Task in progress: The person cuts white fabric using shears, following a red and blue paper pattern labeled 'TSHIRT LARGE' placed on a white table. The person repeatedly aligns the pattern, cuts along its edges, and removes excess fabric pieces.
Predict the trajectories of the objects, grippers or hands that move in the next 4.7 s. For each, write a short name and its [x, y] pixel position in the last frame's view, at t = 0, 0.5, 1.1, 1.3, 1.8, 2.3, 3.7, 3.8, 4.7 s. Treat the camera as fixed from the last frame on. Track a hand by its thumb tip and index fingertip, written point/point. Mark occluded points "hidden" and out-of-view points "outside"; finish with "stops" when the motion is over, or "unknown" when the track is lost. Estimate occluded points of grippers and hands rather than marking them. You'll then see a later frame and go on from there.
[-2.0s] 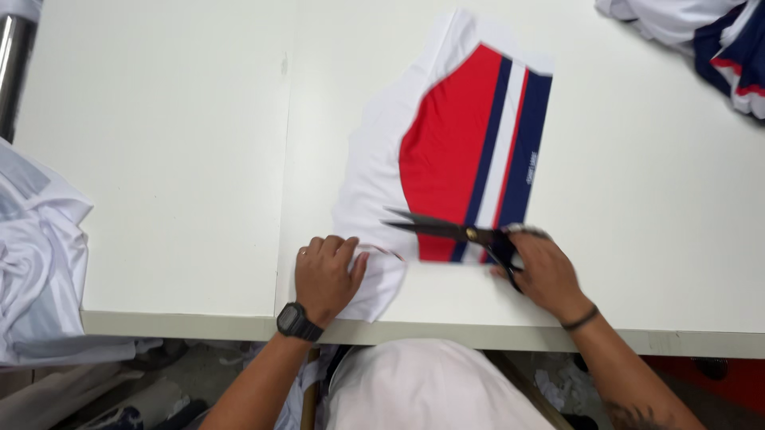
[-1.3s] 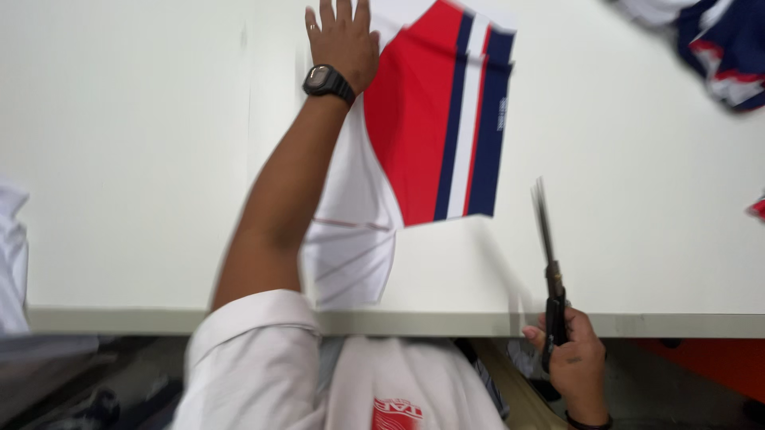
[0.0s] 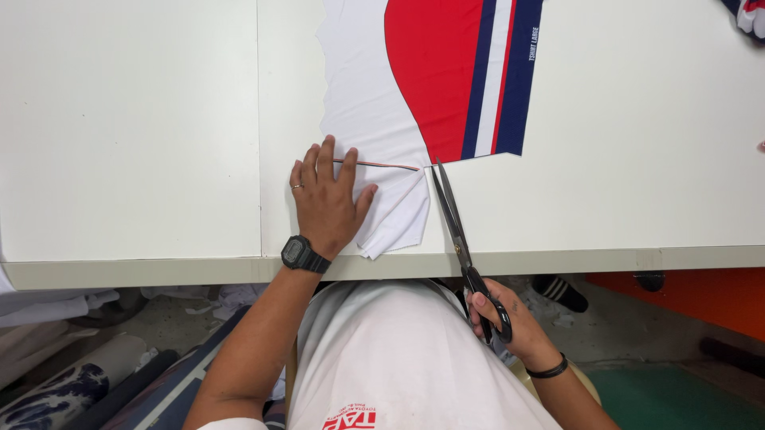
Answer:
black tailor's shears: [463, 253] [458, 241] [458, 239] [459, 239] [455, 230] [455, 213] [451, 193] [451, 192] [452, 183]
left hand: [373, 191]/[356, 155] [392, 209]/[379, 170] stops
right hand: [473, 291]/[469, 304] [463, 276]/[467, 294] [463, 274]/[468, 292] [461, 273]/[467, 292] [462, 264]/[469, 286] [468, 244]/[471, 267] [465, 219]/[470, 242] [467, 218]/[471, 241] [466, 207]/[476, 231]

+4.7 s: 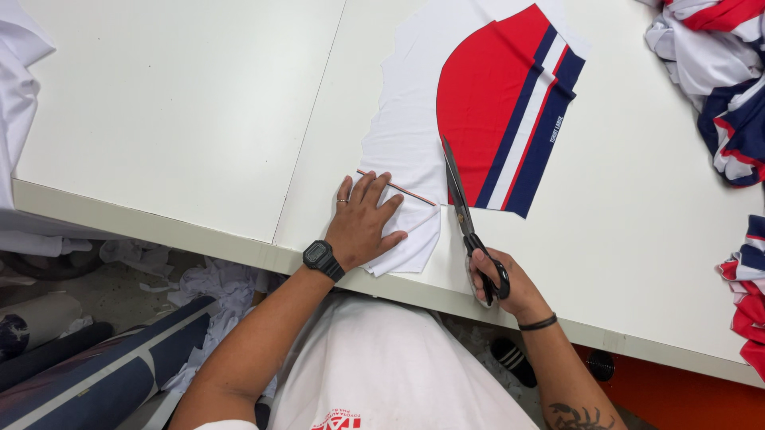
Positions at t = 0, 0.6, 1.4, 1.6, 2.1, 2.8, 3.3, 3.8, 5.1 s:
black tailor's shears: [464, 222] [461, 207] [449, 196] [448, 189] [440, 190] [437, 187] [441, 174] [439, 176] [462, 185]
white excess fabric piece: [404, 141] [404, 141] [404, 141] [404, 141] [398, 130] [401, 79] [408, 76] [411, 76] [400, 82]
left hand: [402, 237]/[398, 199] [402, 237]/[398, 199] [399, 235]/[395, 195] [398, 234]/[394, 195] [394, 217]/[388, 206] [394, 130]/[397, 106] [396, 128]/[395, 107] [396, 126]/[396, 108] [380, 112]/[378, 111]
right hand: [474, 247]/[474, 272] [468, 231]/[472, 254] [456, 219]/[453, 245] [453, 209]/[452, 236] [436, 212]/[442, 237] [435, 205]/[429, 233] [441, 190]/[434, 219] [433, 191]/[433, 220] [437, 225]/[481, 214]

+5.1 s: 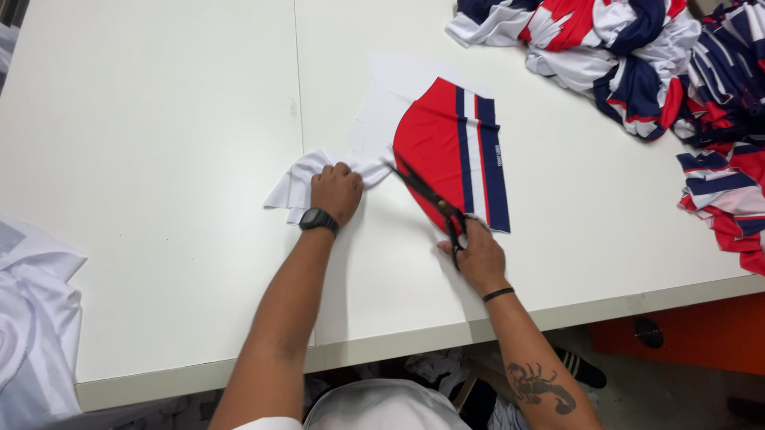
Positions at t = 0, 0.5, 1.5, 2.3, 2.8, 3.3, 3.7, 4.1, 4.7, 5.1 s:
black tailor's shears: [443, 207] [506, 228] [446, 244] [439, 247] [430, 245] [433, 236] [429, 235] [423, 240] [419, 233] [416, 225]
red and navy striped sleeve pattern piece: [451, 155] [472, 170] [460, 166] stops
white excess fabric piece: [365, 161] [377, 204] [376, 183] [376, 188] [377, 184] stops
left hand: [359, 184]/[357, 185] [360, 230]/[355, 227] [388, 219]/[377, 196] [388, 219]/[377, 197] [389, 219]/[377, 196] [390, 221]/[378, 197] [389, 219]/[377, 195] [388, 220]/[376, 196] [386, 220]/[378, 197] [389, 224]/[381, 205]
right hand: [440, 245]/[469, 222] [498, 273]/[517, 261] [454, 259]/[467, 281] [447, 263]/[459, 286] [435, 266]/[447, 288] [446, 251]/[447, 275] [438, 251]/[445, 274] [424, 257]/[436, 279] [424, 248]/[427, 274] [419, 238]/[423, 265]

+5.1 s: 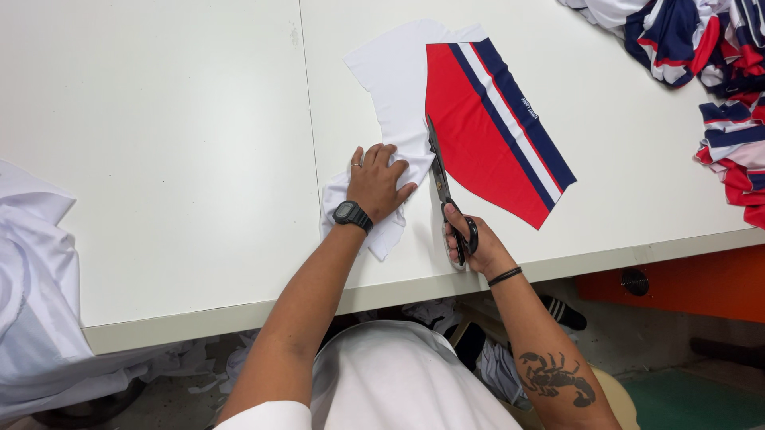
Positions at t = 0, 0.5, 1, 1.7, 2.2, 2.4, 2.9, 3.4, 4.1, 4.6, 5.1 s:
black tailor's shears: [443, 190] [440, 187] [438, 187] [430, 182] [430, 170] [427, 169] [425, 153] [423, 154] [425, 135] [428, 129] [430, 120]
white excess fabric piece: [402, 141] [401, 140] [400, 139] [388, 121] stops
left hand: [412, 188]/[404, 168] [412, 187]/[403, 167] [410, 186]/[403, 167] [390, 147]/[387, 123] [390, 153]/[387, 133] [391, 152]/[387, 132] [391, 150]/[387, 131] [390, 150]/[386, 130] [389, 152]/[384, 132] stops
right hand: [448, 204]/[449, 232] [443, 202]/[448, 229] [438, 201]/[443, 228] [428, 194]/[428, 224] [428, 182]/[428, 213] [422, 181]/[427, 211] [423, 164]/[422, 197] [416, 163]/[421, 193] [421, 142]/[422, 174] [427, 137]/[428, 170] [428, 128]/[430, 161]

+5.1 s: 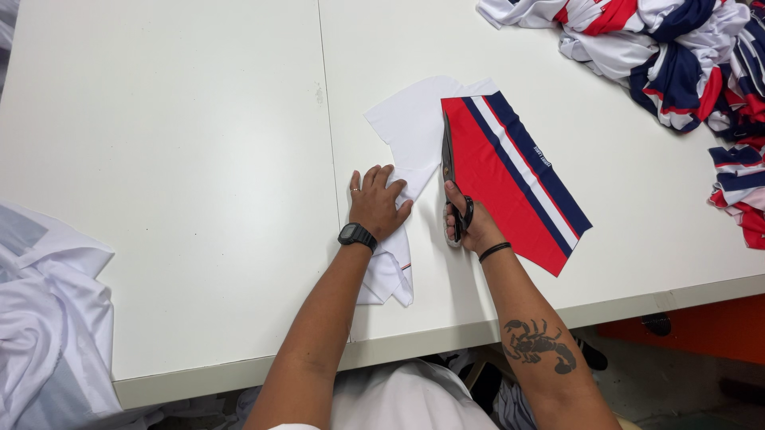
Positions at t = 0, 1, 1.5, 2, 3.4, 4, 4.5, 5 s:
black tailor's shears: [449, 173] [451, 161] [451, 159] [451, 145] [436, 121] [520, 219] [491, 265] [540, 274]
white excess fabric piece: [410, 176] [407, 179] [406, 177] [406, 173] [393, 174] [365, 257] hidden hidden
left hand: [408, 204]/[403, 185] [407, 208]/[401, 189] [406, 205]/[400, 187] [405, 203]/[398, 186] [397, 201]/[383, 186] [355, 312]/[347, 290] [326, 292]/[316, 275] [411, 102]/[409, 94]
right hand: [447, 181]/[451, 210] [453, 169]/[456, 199] [449, 169]/[457, 195] [453, 153]/[455, 183] [434, 126]/[441, 151] [525, 249]/[544, 235] [506, 290]/[515, 256] [554, 294]/[564, 270]

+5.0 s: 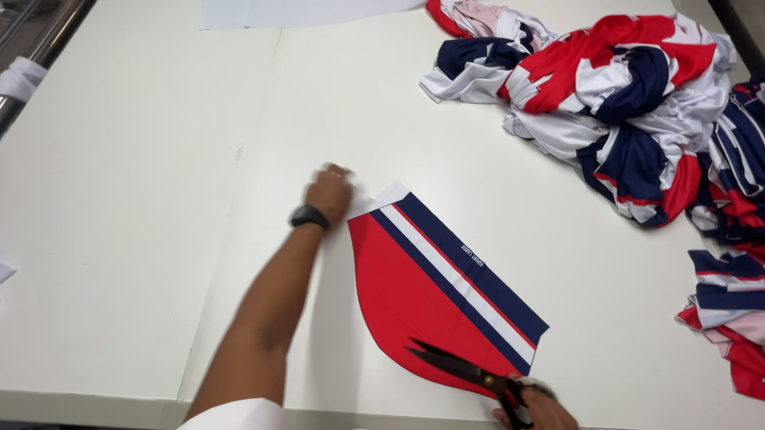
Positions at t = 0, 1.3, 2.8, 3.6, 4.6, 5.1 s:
black tailor's shears: [490, 381] [439, 256] [425, 368] [422, 366] [406, 348] [405, 346]
red and navy striped sleeve pattern piece: [436, 293] [423, 241] [442, 229] stops
left hand: [349, 191]/[352, 181] [343, 363]/[338, 333] [365, 343]/[366, 318] stops
right hand: [501, 410]/[517, 382] [442, 306]/[460, 287] [436, 404]/[450, 426] [428, 402]/[449, 424] [414, 377]/[433, 404] [411, 377]/[432, 402]

